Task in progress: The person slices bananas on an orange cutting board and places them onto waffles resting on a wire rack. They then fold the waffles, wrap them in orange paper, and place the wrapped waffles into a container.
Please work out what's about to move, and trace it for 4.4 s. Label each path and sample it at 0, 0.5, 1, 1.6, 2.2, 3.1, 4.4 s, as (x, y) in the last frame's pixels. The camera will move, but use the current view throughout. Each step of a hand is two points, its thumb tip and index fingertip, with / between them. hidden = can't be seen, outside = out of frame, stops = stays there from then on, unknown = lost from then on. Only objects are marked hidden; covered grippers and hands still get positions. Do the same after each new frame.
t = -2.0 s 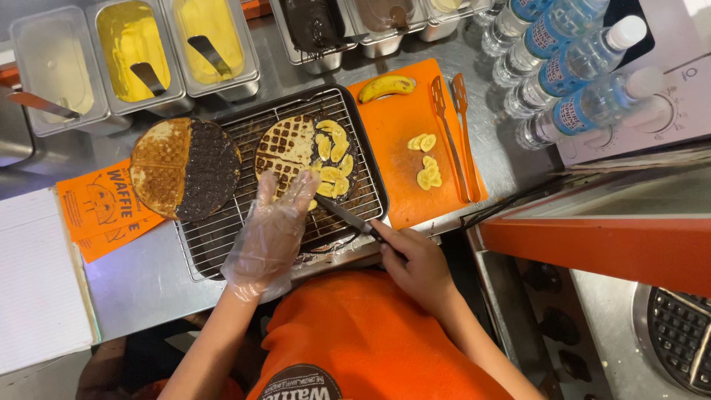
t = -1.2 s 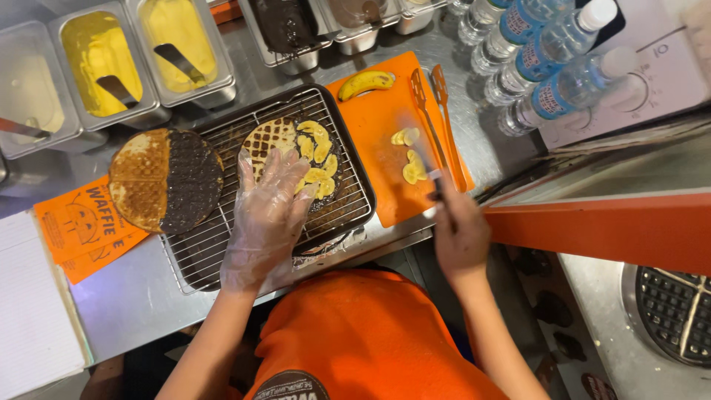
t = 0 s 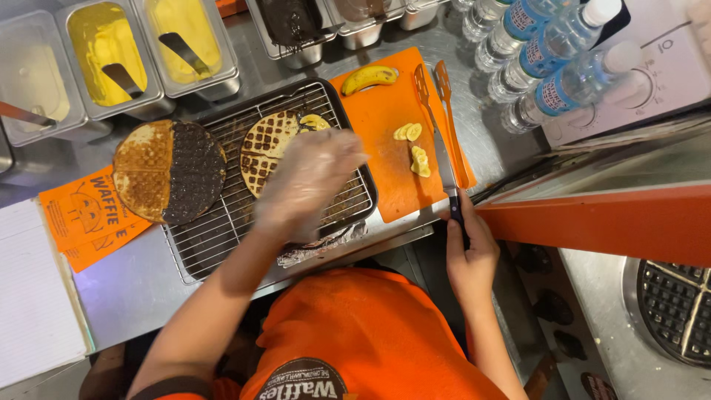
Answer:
black-handled knife: (450, 187) (422, 183) (438, 206) (444, 207) (405, 190) (394, 165) (385, 163)
waffle with banana filling: (287, 156) (287, 156) (287, 156) (287, 156) (287, 156) (284, 166) (301, 163)
banana slices: (355, 156) (296, 196) hidden hidden (293, 206) (293, 206) hidden
banana slice: (401, 133) (401, 133) (401, 133) (424, 152) (297, 116) (302, 123) hidden
left hand: (364, 160)/(357, 161) (294, 203)/(309, 187) (403, 138)/(399, 129) (423, 158)/(427, 149) (301, 110)/(296, 105) (273, 158)/(233, 171) (341, 171)/(324, 127)
right hand: (452, 223)/(463, 193) (429, 217)/(435, 187) (447, 239)/(452, 210) (452, 242)/(461, 215) (419, 221)/(419, 193) (406, 193)/(403, 162) (399, 196)/(396, 163)

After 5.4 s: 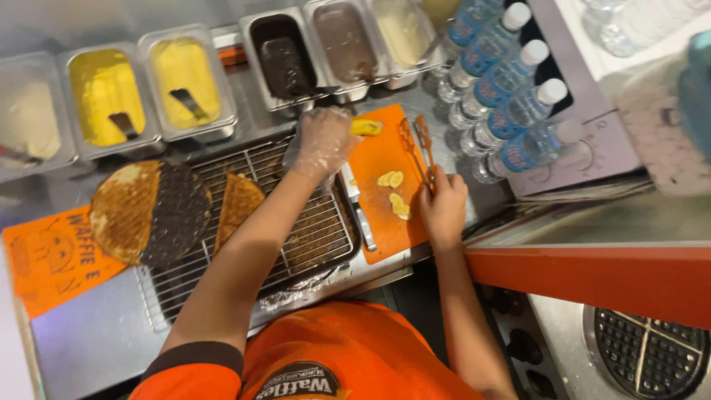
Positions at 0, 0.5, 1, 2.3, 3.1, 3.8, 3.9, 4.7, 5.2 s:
black-handled knife: (357, 208) (356, 194) (368, 210) (381, 171) (400, 214) (424, 215) (422, 215) (406, 229) (407, 197)
small yellow banana: (360, 128) (361, 132) (366, 147) (369, 151) (377, 157) (376, 157) (378, 157) stops
orange-tipped tongs: (423, 159) (438, 161) stops
left hand: (359, 140)/(348, 117) (361, 145)/(356, 119) (350, 134)/(352, 125) (365, 165)/(361, 141) (349, 141)/(345, 114) (385, 164)/(373, 151) (383, 158)/(377, 155) (386, 152)/(385, 152) (382, 164)/(386, 145)
right hand: (424, 185)/(436, 161) (375, 231)/(366, 208) (385, 254)/(382, 224) (388, 216)/(388, 181) (406, 251)/(404, 221) (416, 245)/(421, 221) (414, 245)/(420, 219) (400, 258)/(400, 234) (393, 233)/(389, 205)

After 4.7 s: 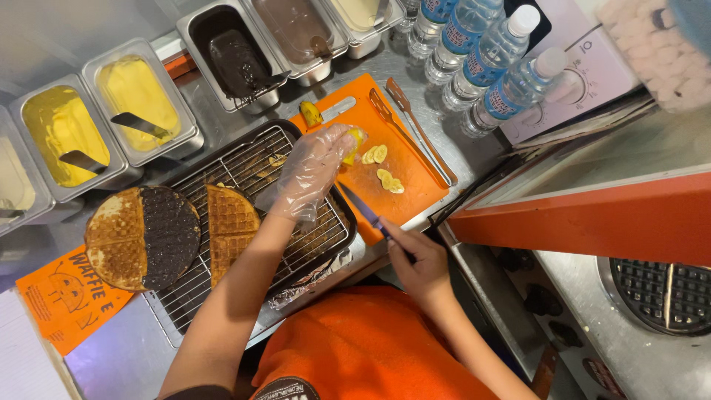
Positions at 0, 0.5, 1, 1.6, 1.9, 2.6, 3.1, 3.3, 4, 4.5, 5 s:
black-handled knife: (374, 221) (368, 189) (361, 188) (361, 188) (361, 188) (361, 188) (361, 188) (361, 188) (407, 196) (403, 209) (389, 214)
small yellow banana: (352, 143) (351, 148) (381, 181) (386, 185) (384, 186) (380, 193) (372, 183) (359, 177) (355, 134) (353, 163) (353, 163)
banana peel: hidden hidden hidden hidden hidden (374, 206) (370, 191) (357, 179) (354, 129) (354, 128) (339, 114)
left hand: (353, 138)/(355, 137) (351, 152)/(352, 129) (378, 195)/(374, 180) (375, 198)/(381, 174) (369, 198)/(378, 178) (363, 197)/(365, 198) (369, 172)/(381, 175) (356, 156)/(369, 159) (369, 138)/(358, 128) (363, 136)/(366, 126) (357, 122)/(352, 127)
right hand: (391, 243)/(385, 219) (381, 218)/(369, 192) (393, 192)/(394, 174) (386, 198)/(389, 178) (380, 202)/(382, 184) (382, 200)/(376, 188) (383, 192)/(378, 165) (388, 199)/(392, 180) (410, 228)/(413, 218) (409, 239)/(411, 224) (401, 237)/(402, 221)

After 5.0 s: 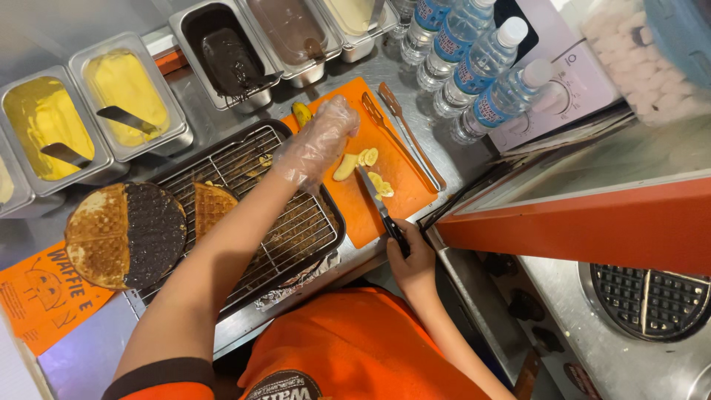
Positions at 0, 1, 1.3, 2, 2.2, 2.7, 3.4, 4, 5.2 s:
black-handled knife: (382, 210) (390, 223) (387, 225) (391, 216) (391, 215) (398, 218) (396, 218) (392, 215) (382, 212)
small yellow banana: (345, 168) (345, 188) (354, 190) stops
banana peel: (333, 117) (322, 133) stops
left hand: (351, 124)/(346, 129) (349, 203)/(360, 184) (357, 197)/(366, 186) (354, 196)/(368, 185) (356, 196)/(368, 186) (356, 198)/(367, 185) (357, 198)/(368, 185) (353, 197)/(367, 183) (348, 194)/(362, 180)
right hand: (391, 239)/(393, 223) (398, 252)/(406, 229) (400, 250)/(401, 234) (396, 247)/(396, 227) (393, 246)/(394, 224) (400, 245)/(402, 226) (400, 243)/(399, 223) (393, 236)/(393, 218) (387, 234)/(388, 215)

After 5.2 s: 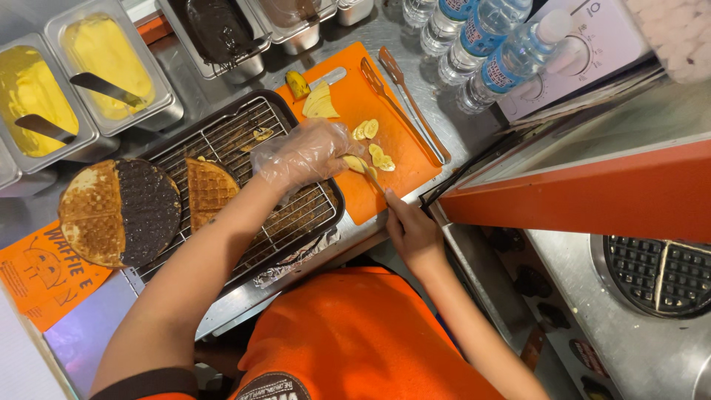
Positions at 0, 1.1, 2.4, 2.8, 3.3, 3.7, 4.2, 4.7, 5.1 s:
black-handled knife: (380, 189) (375, 185) (378, 186) (384, 196) (380, 192) (374, 185) (394, 202) (383, 196) (377, 191)
left hand: (348, 169)/(363, 154) (345, 170)/(361, 153) (345, 167)/(360, 151) (344, 169)/(361, 150) (341, 170)/(353, 153) stops
right hand: (390, 212)/(390, 192) (385, 207)/(385, 189) (389, 212)/(388, 190) (399, 219)/(397, 202) (393, 215)/(392, 196) (385, 208)/(383, 189) (409, 222)/(408, 204) (396, 214)/(393, 196) (390, 209)/(387, 195)

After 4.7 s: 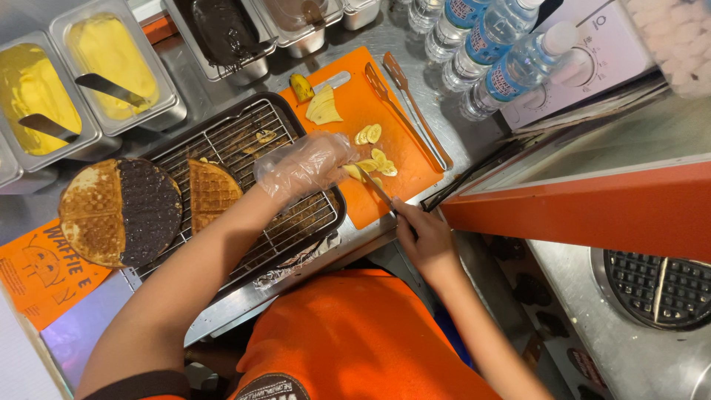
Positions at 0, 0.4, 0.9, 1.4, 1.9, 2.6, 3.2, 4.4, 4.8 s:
black-handled knife: (387, 200) (381, 195) (386, 214) (397, 218) (403, 212) (321, 200) (285, 218) (280, 221) (282, 224)
small stack of banana slices: (369, 134) (369, 134) (369, 134) (369, 134) (368, 126) (100, 168) (106, 170) (112, 174) (121, 179)
left hand: (344, 176)/(355, 159) (345, 173)/(352, 159) (354, 179)/(354, 158) (366, 177)/(360, 164) (370, 134)/(370, 126) (88, 170)/(92, 161) (87, 167)/(84, 166) (97, 177)/(89, 168) (114, 184)/(99, 180)
right hand: (400, 219)/(397, 201) (394, 213)/(391, 200) (406, 236)/(403, 219) (411, 237)/(409, 221) (420, 234)/(417, 214) (342, 213)/(330, 194) (304, 229)/(290, 210) (300, 233)/(287, 214) (300, 234)/(287, 216)

